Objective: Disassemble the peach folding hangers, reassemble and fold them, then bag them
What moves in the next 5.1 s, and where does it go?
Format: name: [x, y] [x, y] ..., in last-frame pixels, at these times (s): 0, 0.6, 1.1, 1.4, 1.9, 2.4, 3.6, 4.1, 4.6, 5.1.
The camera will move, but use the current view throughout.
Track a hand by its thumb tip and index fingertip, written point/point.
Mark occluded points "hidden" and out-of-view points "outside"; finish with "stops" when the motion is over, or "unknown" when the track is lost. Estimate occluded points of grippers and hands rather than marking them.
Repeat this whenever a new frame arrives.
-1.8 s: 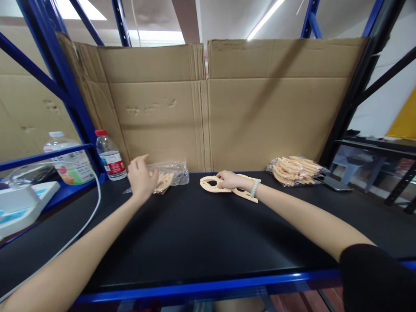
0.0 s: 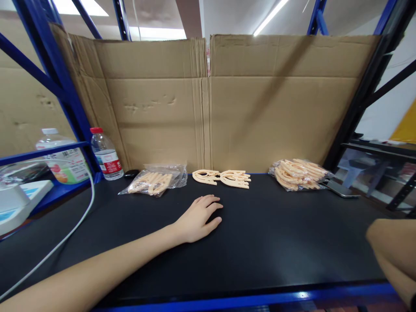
peach folding hanger: [234, 177] [234, 177] [234, 177] [234, 176] [233, 178] [221, 206] [224, 203] [215, 224] [217, 229] [203, 208]
left hand: [220, 220]/[224, 209] [220, 219]/[224, 208] [219, 220]/[224, 212] [219, 219]/[224, 210] [218, 215]/[224, 203] [219, 201]/[222, 197] [217, 199]/[222, 195] [222, 208]/[225, 214] [226, 212]/[223, 224] [222, 194]/[227, 199]

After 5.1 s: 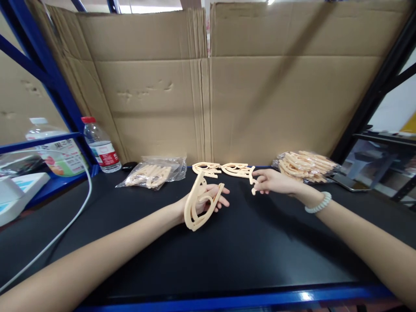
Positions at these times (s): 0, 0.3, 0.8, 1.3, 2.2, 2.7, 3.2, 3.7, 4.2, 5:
peach folding hanger: [202, 203] [206, 202] [213, 206] [220, 200] [209, 194] [214, 196] [216, 202] [213, 199] [212, 213] [204, 220]
small peach hanger end piece: [252, 179] [251, 189] stops
left hand: [222, 188]/[228, 194] [217, 190]/[221, 185] [212, 181]/[221, 187] [216, 189]/[216, 195] [207, 186]/[209, 191] [214, 187]/[217, 192] [221, 194]/[220, 194] [219, 193]/[221, 192] [220, 203]/[224, 202] [217, 194]/[217, 205]
right hand: [252, 188]/[246, 181] [255, 192]/[249, 179] [219, 228]/[219, 226] [227, 209]/[224, 208] [240, 202]/[240, 206] [242, 202]/[229, 197] [232, 211]/[223, 206] [238, 188]/[235, 183] [230, 198]/[225, 207] [249, 179]/[245, 182]

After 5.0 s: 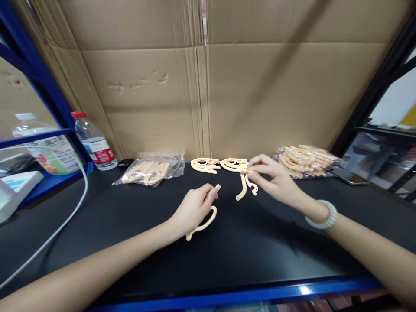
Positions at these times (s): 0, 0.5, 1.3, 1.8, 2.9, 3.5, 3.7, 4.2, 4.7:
peach folding hanger: [203, 217] [208, 205] [218, 199] [217, 206] [220, 185] [219, 184] [218, 185] [215, 183] [215, 183]
small peach hanger end piece: [248, 171] [256, 182] [254, 178] [254, 178] [254, 178] [254, 178] [254, 178] [254, 178] [257, 182]
left hand: [216, 190]/[216, 201] [209, 183]/[209, 192] [210, 182]/[206, 172] [229, 212]/[226, 213] [220, 198]/[225, 200] [217, 202]/[225, 201] [219, 205]/[226, 205] [218, 206]/[224, 199] [218, 205]/[223, 199]
right hand: [250, 175]/[245, 177] [264, 184]/[254, 187] [234, 212]/[234, 209] [231, 218]/[237, 215] [229, 191]/[229, 187] [231, 201]/[229, 195] [233, 202]/[231, 198] [241, 196]/[240, 199] [258, 194]/[251, 186]

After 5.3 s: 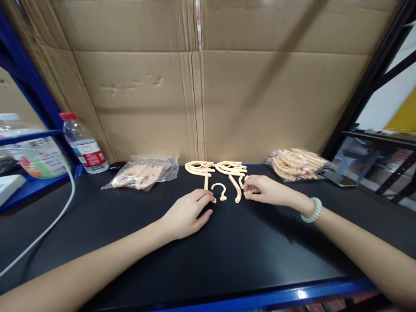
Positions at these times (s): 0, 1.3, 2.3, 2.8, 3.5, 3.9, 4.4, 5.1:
peach folding hanger: [199, 166] [202, 168] [227, 192] [222, 193] [224, 191] [219, 204] [213, 228] [211, 234]
left hand: [210, 211]/[216, 203] [200, 173]/[199, 169] [224, 198]/[224, 186] [213, 188]/[215, 189] [214, 184]/[213, 188] [221, 190]/[220, 199] [225, 207]/[228, 213] [230, 211]/[225, 228]
right hand: [246, 195]/[248, 195] [250, 179]/[250, 182] [231, 198]/[234, 199] [232, 195]/[236, 197] [242, 178]/[248, 177] [235, 190]/[241, 186] [231, 207]/[231, 206] [236, 206]/[235, 216]

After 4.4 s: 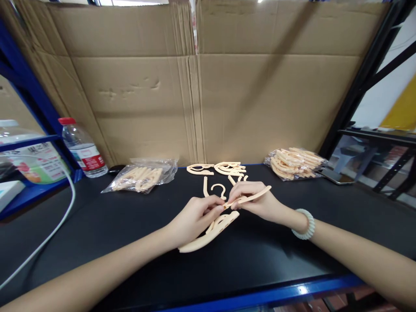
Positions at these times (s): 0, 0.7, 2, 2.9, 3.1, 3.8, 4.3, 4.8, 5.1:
peach folding hanger: [213, 227] [212, 233] [213, 222] [216, 202] [204, 201] [201, 199] [202, 198] [212, 206] [211, 210]
small peach hanger end piece: hidden [259, 211] [247, 188] stops
curved peach hanger arm: hidden hidden hidden hidden [244, 188] [230, 190] stops
left hand: [225, 207]/[228, 213] [230, 211]/[225, 228] [215, 193]/[222, 192] [209, 189]/[212, 205] [205, 188]/[208, 203] [203, 187]/[204, 201] [204, 187]/[205, 201] [218, 193]/[217, 203] [217, 194]/[216, 197]
right hand: [230, 207]/[230, 205] [236, 205]/[234, 216] [223, 250]/[223, 237] [234, 207]/[233, 216] [232, 206]/[234, 215] [235, 197]/[230, 198] [233, 199]/[231, 204] [229, 215]/[222, 216] [226, 215]/[219, 207]

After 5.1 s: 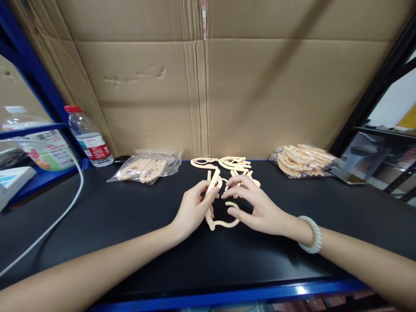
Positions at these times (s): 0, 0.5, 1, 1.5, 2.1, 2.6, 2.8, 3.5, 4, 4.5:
peach folding hanger: [214, 204] [218, 205] [217, 208] [216, 212] [208, 222] [207, 201] [209, 199] [217, 197] [211, 202] [197, 185]
small peach hanger end piece: hidden hidden hidden hidden [231, 207] [250, 176] stops
left hand: [221, 188]/[220, 191] [219, 187]/[221, 191] [219, 197]/[227, 189] [219, 205]/[219, 209] [221, 197]/[218, 210] [209, 175]/[208, 184] [206, 174]/[205, 183] [209, 176]/[199, 162] [230, 212]/[222, 212] [224, 208]/[220, 214]
right hand: [230, 210]/[223, 201] [237, 187]/[229, 180] [230, 195]/[229, 199] [229, 206]/[233, 217] [231, 208]/[239, 221] [257, 175]/[247, 179] [261, 180]/[246, 185] [231, 212]/[232, 209] [228, 215]/[234, 213] [229, 204]/[234, 208]

